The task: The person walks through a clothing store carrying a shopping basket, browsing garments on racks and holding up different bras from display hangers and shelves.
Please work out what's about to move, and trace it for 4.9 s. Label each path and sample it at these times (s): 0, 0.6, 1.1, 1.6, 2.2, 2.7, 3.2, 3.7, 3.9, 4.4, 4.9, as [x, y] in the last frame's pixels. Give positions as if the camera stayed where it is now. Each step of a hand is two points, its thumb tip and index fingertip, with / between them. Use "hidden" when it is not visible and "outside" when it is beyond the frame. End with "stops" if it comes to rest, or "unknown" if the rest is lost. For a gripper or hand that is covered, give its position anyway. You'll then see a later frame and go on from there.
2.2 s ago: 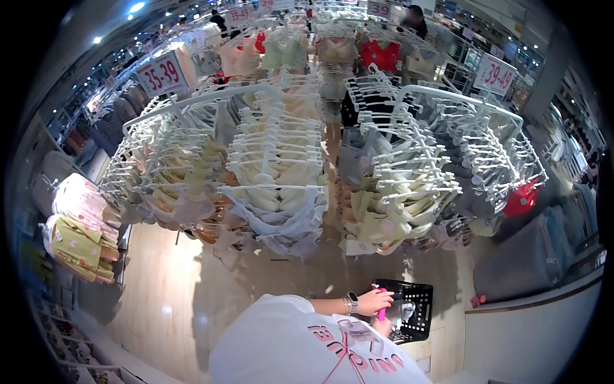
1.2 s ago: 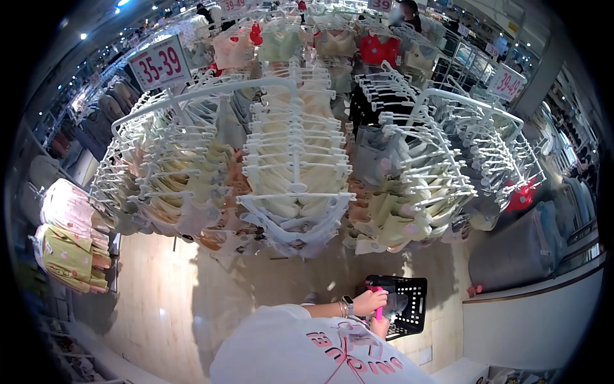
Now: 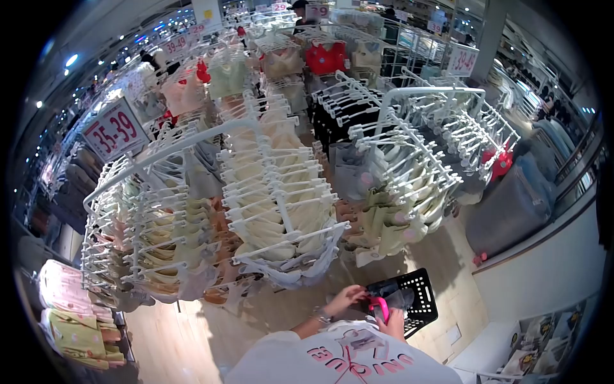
left hand: [363, 294]/[365, 292] [294, 278]/[295, 273] [280, 284]/[276, 275] [283, 288]/[290, 283] [285, 291]/[289, 288] [274, 289]/[283, 282] [283, 285]/[289, 282] [285, 280]/[290, 277] [284, 279]/[288, 279] [286, 278]/[290, 275] [274, 290]/[278, 287]
right hand: [378, 318]/[390, 309] [325, 266]/[334, 247] [326, 263]/[326, 257] [332, 265]/[322, 271] [334, 271]/[325, 275] [331, 274]/[325, 278] [333, 275]/[329, 278] [333, 270]/[331, 273] [330, 270]/[329, 271] [327, 270]/[328, 273] [329, 276]/[329, 276]

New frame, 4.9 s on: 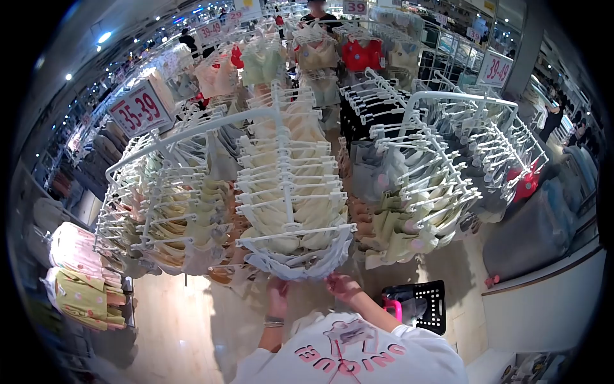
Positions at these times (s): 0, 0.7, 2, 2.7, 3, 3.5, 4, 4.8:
light blue bra on a white hanger: [298, 262] [296, 260] [299, 260] [300, 260] [305, 261] [309, 260] stops
left hand: [276, 278]/[280, 276] [273, 271]/[277, 269] [280, 266]/[286, 261] [283, 267]/[288, 262] [285, 267]/[290, 262] [290, 270]/[296, 266] [294, 270]/[296, 266] [296, 269]/[300, 266]
right hand: [332, 273]/[332, 273] [348, 272]/[339, 271] [342, 272]/[339, 273] [340, 274]/[336, 275] [342, 272]/[338, 274] [342, 268]/[338, 270] [343, 267]/[342, 275] [349, 264]/[342, 268]

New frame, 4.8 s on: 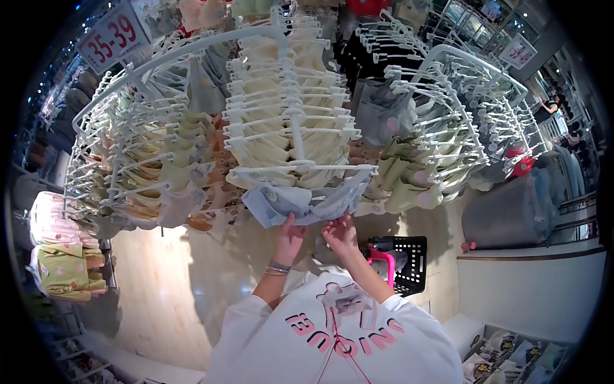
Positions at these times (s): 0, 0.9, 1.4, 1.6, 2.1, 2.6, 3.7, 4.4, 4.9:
light blue bra on a white hanger: [306, 204] [299, 203] [294, 205] [295, 203] [304, 203] [302, 207] [295, 206] stops
left hand: [290, 215]/[294, 212] [307, 220]/[312, 215] [318, 216]/[323, 213] [319, 216]/[328, 214] [321, 223]/[323, 215] [305, 219]/[320, 207] [310, 214]/[317, 208] [309, 215]/[310, 206] [315, 216]/[317, 212]
right hand: [348, 211]/[339, 215] [345, 200]/[341, 200] [333, 207]/[326, 213] [335, 212]/[328, 217] [347, 221]/[347, 206] [338, 216]/[340, 208] [339, 216]/[350, 198] [330, 215]/[333, 202] [335, 213]/[336, 204]

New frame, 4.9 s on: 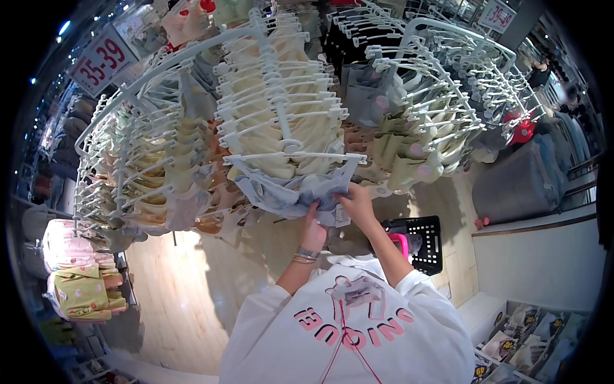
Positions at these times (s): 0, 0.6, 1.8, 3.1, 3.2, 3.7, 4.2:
black shopping basket with pink handle: [413, 245] [413, 245] [413, 245] [414, 247] [414, 249] [409, 259] [391, 272]
left hand: [317, 202]/[319, 198] [318, 201]/[317, 197] [314, 197]/[317, 194] [388, 249]/[391, 236] [405, 252]/[420, 239] [395, 267]/[399, 264] [363, 287]/[368, 283]
right hand: [336, 196]/[336, 187] [333, 198]/[333, 190] [333, 188]/[335, 178] [424, 253]/[431, 247] [429, 257]/[435, 251] unknown

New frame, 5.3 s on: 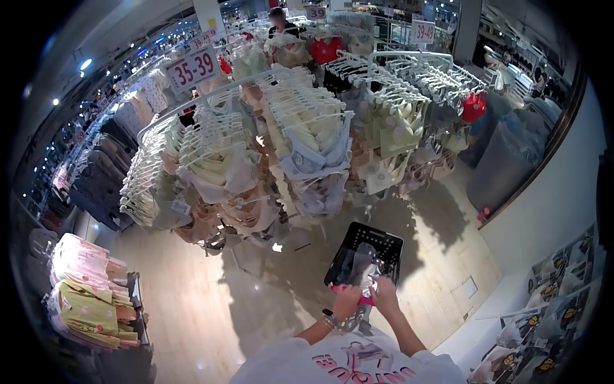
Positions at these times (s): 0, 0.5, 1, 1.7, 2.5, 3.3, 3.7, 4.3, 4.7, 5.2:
black shopping basket with pink handle: [366, 261] [357, 267] [380, 246] [384, 225] [359, 211] stops
light blue bra on a white hanger: [318, 159] [318, 159] [318, 159] [318, 159] [323, 157] [308, 142] stops
left hand: [358, 301]/[359, 296] [359, 306]/[359, 302] [366, 269]/[363, 268] [390, 265]/[387, 259] [308, 176]/[308, 179] [297, 111]/[296, 99] [298, 113]/[294, 99] [299, 117]/[295, 101] [301, 121]/[298, 107] [283, 125]/[278, 117]
right hand: [370, 289]/[374, 278] [366, 299]/[370, 307] [367, 264]/[369, 275] [392, 254]/[396, 261] [373, 212]/[375, 212] [319, 115]/[321, 98] [317, 113]/[318, 96] [318, 115]/[320, 98] [321, 118]/[321, 100] [334, 116]/[343, 100]

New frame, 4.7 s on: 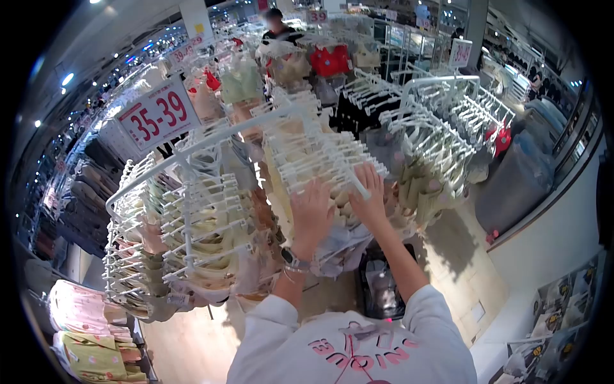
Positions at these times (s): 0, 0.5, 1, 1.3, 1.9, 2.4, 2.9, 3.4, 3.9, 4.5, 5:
black shopping basket with pink handle: [386, 283] [386, 283] [386, 283] [386, 283] [386, 283] [386, 283] [398, 290] [408, 307] [413, 311] [426, 299] [430, 293]
light blue bra on a white hanger: [341, 238] [341, 237] [342, 238] [345, 238] [346, 238] [346, 237] [346, 237] [346, 237] [346, 237] [346, 237] [351, 230]
left hand: [332, 206]/[327, 185] [306, 219]/[299, 206] [307, 224]/[306, 220] [311, 221]/[310, 217] [312, 229]/[312, 222] [329, 259]/[312, 244] [405, 353]/[408, 333] [401, 352]/[404, 338] [393, 332]/[399, 321] [344, 272]/[331, 262] [316, 226]/[320, 213]
right hand: [355, 193]/[357, 168] [374, 193]/[389, 172] [380, 196]/[375, 191] [391, 198]/[382, 194] [385, 216]/[379, 210] [390, 248]/[385, 240] [430, 316]/[431, 319] [418, 333]/[419, 341] [398, 335]/[402, 336] [419, 295]/[418, 306] [436, 275]/[431, 289]

